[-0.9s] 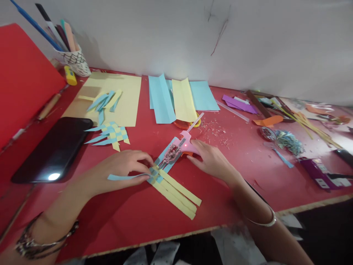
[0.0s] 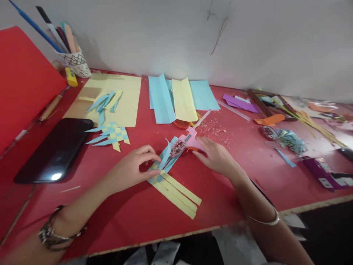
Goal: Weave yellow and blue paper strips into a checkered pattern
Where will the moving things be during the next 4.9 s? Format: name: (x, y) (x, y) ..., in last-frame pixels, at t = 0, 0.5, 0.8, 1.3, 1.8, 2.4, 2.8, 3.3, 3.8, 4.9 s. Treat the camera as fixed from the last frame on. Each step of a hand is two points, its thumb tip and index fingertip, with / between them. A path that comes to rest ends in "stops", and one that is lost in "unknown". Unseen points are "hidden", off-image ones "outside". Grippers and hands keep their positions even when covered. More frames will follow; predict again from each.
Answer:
pink hot glue gun: (185, 142) (188, 141) (192, 138) (198, 134) (204, 130) (211, 129) (225, 125) (223, 131) stops
light blue paper strip: (165, 157) (161, 156) (153, 156) (152, 157) (151, 158) (150, 158) (150, 157) (160, 153) (167, 151) (169, 166)
left hand: (160, 169)/(158, 166) (158, 170)/(153, 175) (157, 170)/(153, 175) (156, 172)/(154, 177) (156, 172)/(154, 176) (155, 172)/(154, 177) (155, 172)/(155, 177) (157, 166)/(154, 173) (156, 166)/(159, 168) (156, 166)/(161, 171)
right hand: (195, 150)/(193, 145) (196, 150)/(193, 145) (199, 148)/(197, 143) (205, 143)/(202, 137) (209, 140)/(207, 135) (214, 138)/(213, 131) (221, 136)/(228, 134) (204, 139)/(202, 139) (171, 150)/(169, 141) (175, 155)/(169, 157)

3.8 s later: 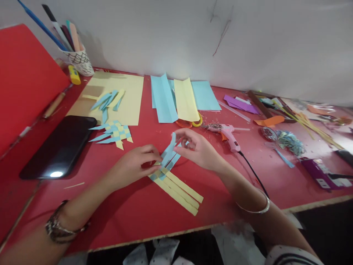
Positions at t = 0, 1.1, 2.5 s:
light blue paper strip: (169, 150) (171, 165) (176, 159)
left hand: (159, 164)/(161, 166) (159, 165)/(163, 169) (160, 168)/(163, 151)
right hand: (173, 149)/(171, 140) (178, 154)/(172, 156) (186, 142)/(187, 148)

